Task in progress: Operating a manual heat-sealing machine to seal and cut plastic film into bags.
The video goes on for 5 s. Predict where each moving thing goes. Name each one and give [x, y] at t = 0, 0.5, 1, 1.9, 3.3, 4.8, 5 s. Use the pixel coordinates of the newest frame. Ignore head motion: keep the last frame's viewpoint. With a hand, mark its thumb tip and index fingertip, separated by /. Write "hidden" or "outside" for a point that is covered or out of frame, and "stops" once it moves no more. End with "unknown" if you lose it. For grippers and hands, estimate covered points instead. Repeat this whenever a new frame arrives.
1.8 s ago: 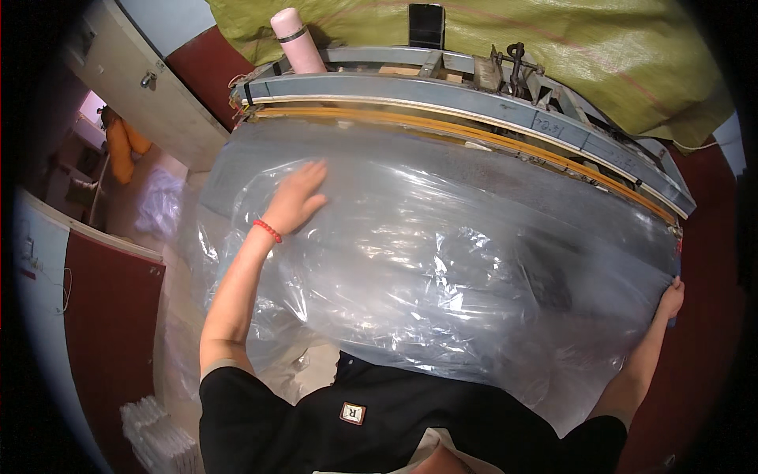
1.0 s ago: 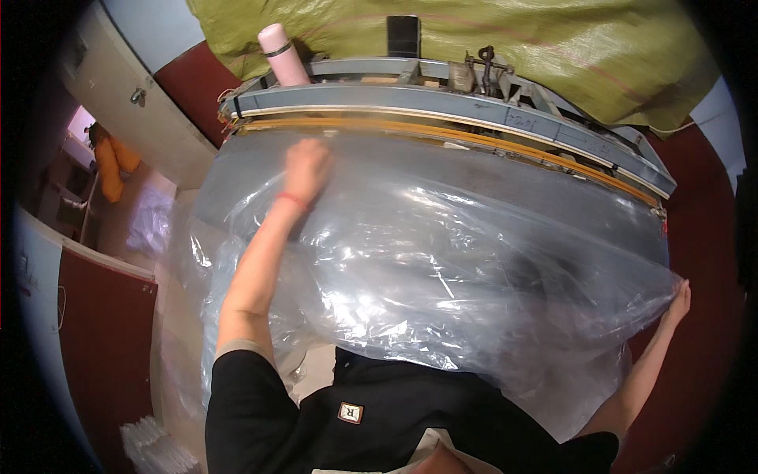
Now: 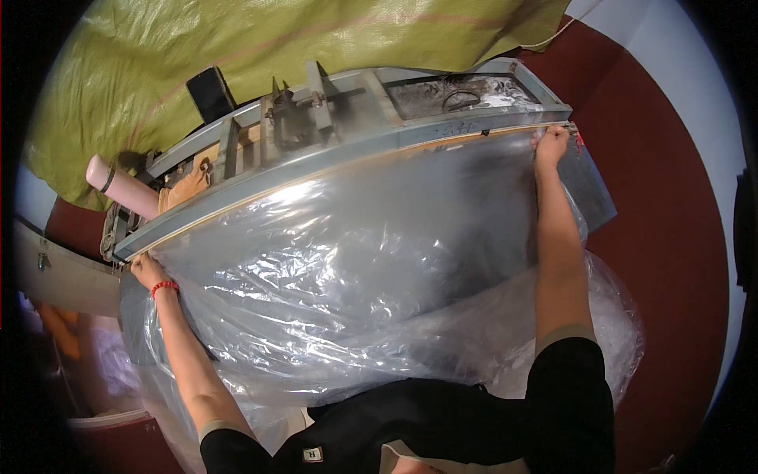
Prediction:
clear plastic film: [361, 273] [354, 296] [303, 375] [321, 367] [403, 300] [345, 325] [344, 320]
left hand: [144, 247]/[148, 252] [151, 262]/[151, 261] [169, 352]/[164, 344] [82, 330]/[77, 325] [395, 393]/[410, 382] [198, 308]/[183, 286] [196, 285]/[189, 284]
right hand: [550, 123]/[549, 128] [581, 142]/[579, 143] [232, 267]/[218, 242] [637, 215]/[639, 219] [601, 185]/[606, 189] stops

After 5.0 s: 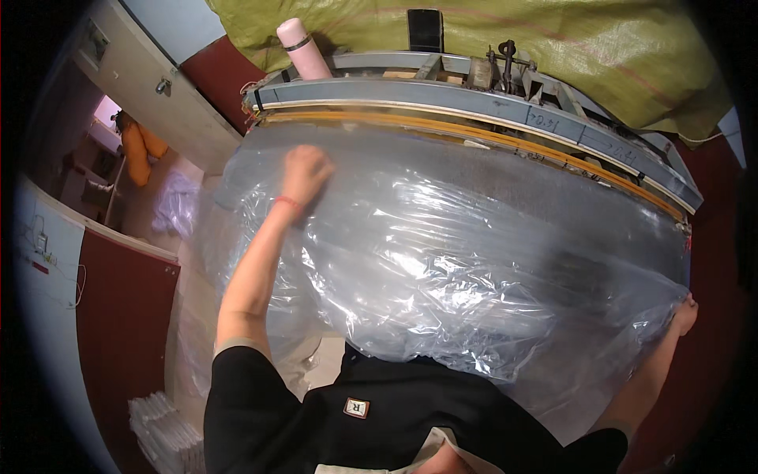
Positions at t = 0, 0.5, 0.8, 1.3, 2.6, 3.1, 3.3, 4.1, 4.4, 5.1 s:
clear plastic film: [444, 273] [455, 277] [484, 262] [493, 239] [421, 272] [427, 283] [461, 291] [544, 294] [541, 292] [475, 287]
left hand: [333, 168]/[326, 164] [343, 155]/[338, 153] [293, 126]/[295, 132] [290, 113]/[290, 121] [299, 283]/[303, 281] [175, 152]/[170, 145] [245, 140]/[232, 130] [546, 296]/[555, 282] [592, 361]/[597, 357] [265, 212]/[301, 187]
right hand: [691, 295]/[690, 301] [702, 312]/[699, 313] [694, 247]/[692, 251] [677, 215]/[677, 221] [539, 166]/[542, 168] [698, 320]/[696, 326] [693, 303]/[693, 309] [688, 294]/[688, 296] stops

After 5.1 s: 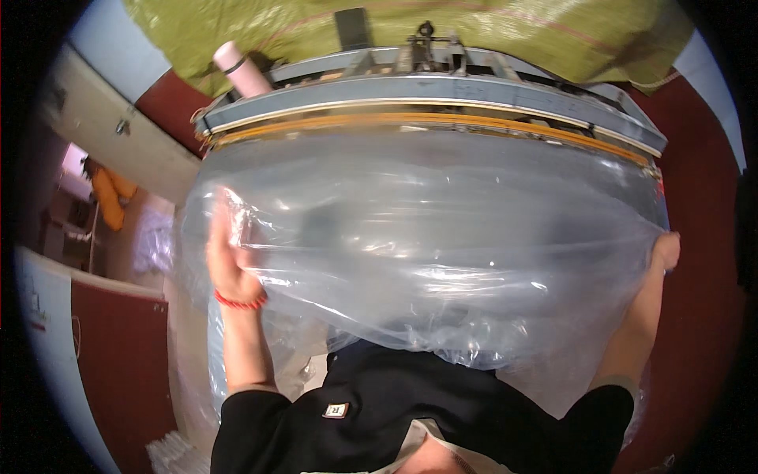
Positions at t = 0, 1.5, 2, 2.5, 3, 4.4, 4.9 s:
clear plastic film: [432, 267] [406, 248] [416, 236] [449, 222] [435, 221] [359, 275] [341, 280]
left hand: [216, 227]/[246, 199] [284, 147]/[271, 140] [252, 130]/[260, 132] [229, 133]/[231, 143] [223, 143]/[220, 155] [318, 163]/[319, 163] [324, 173]/[310, 178]
right hand: [670, 233]/[672, 237] [681, 254]/[681, 259] [693, 233]/[688, 235] [647, 160]/[646, 167] [658, 168]/[658, 173] [381, 167]/[380, 130] [340, 166]/[336, 168]

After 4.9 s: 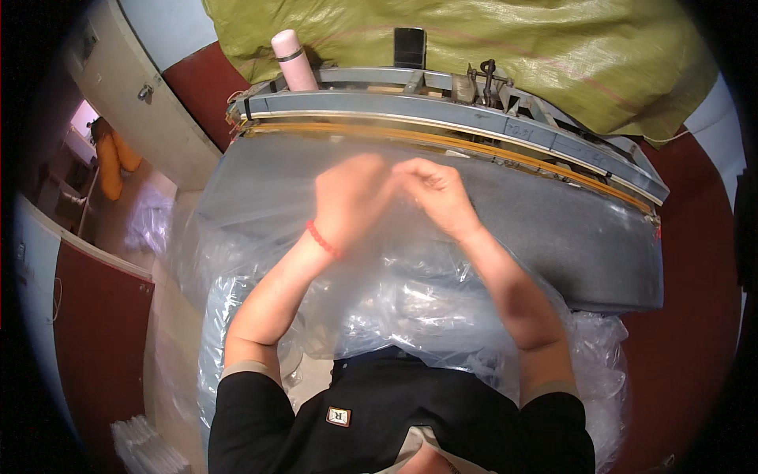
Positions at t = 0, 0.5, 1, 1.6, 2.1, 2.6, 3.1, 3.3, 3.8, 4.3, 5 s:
clear plastic film: [391, 284] [388, 266] [492, 270] [535, 289] [455, 322] [427, 273] [431, 271] [433, 268] [434, 278] [437, 281] [467, 251]
left hand: [389, 180]/[377, 181] [260, 198]/[241, 178] [331, 145]/[324, 131] [577, 374]/[583, 375] [150, 245]/[163, 217] [214, 185]/[215, 159] [303, 200]/[297, 185] [342, 173]/[334, 150] [344, 173]/[340, 175] [349, 181]/[343, 175] [287, 130]/[287, 137]
right hand: [407, 176]/[401, 177] [631, 219]/[629, 219] [660, 271]/[663, 271] [660, 264]/[659, 271] [662, 263]/[663, 267] [663, 263]/[663, 271] [664, 264]/[663, 270] [663, 264]/[663, 271] [666, 266]/[665, 272] [685, 300]/[682, 297] [643, 208]/[641, 213]

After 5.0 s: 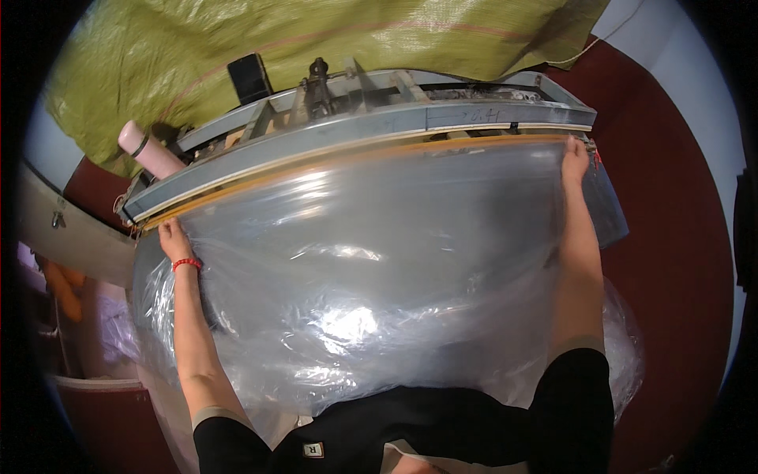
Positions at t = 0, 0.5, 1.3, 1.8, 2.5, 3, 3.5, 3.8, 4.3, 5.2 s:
clear plastic film: [379, 273] [378, 267] [299, 312] [369, 292] [396, 302] [394, 314] [376, 334] [370, 333] [379, 315] [387, 293]
left hand: [171, 216]/[175, 222] [170, 215]/[168, 220] [131, 280]/[128, 273] [196, 274]/[182, 255] [264, 319]/[248, 290] [274, 388]/[252, 362] [281, 386]/[272, 383] [266, 381]/[258, 377] [231, 271]/[225, 271] [195, 217]/[201, 220]
right hand: [571, 138]/[570, 143] [576, 138]/[579, 141] [328, 199]/[339, 199] [550, 190]/[556, 196] [585, 190]/[592, 197] [583, 187]/[591, 192] [585, 185]/[591, 187] [585, 185]/[591, 188] [592, 190]/[596, 195] [589, 160]/[592, 161]

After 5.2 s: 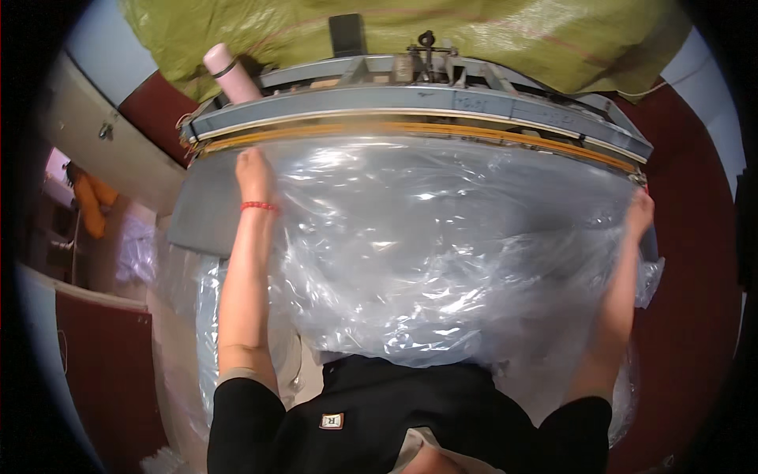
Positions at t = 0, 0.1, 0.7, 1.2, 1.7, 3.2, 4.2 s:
clear plastic film: [438, 261] [434, 251] [427, 243] [424, 250] [416, 313] [405, 271] [482, 285]
left hand: [267, 146]/[271, 151] [255, 144]/[259, 148] [248, 142]/[247, 144] [270, 159]/[269, 162] [364, 212]/[356, 205] [194, 189]/[184, 188] [503, 326]/[504, 316]
right hand: [638, 192]/[640, 194] [613, 171]/[614, 176] [609, 160]/[611, 161] [616, 199]/[617, 211] [587, 207]/[588, 200] [650, 232]/[653, 237] [644, 226]/[644, 233]

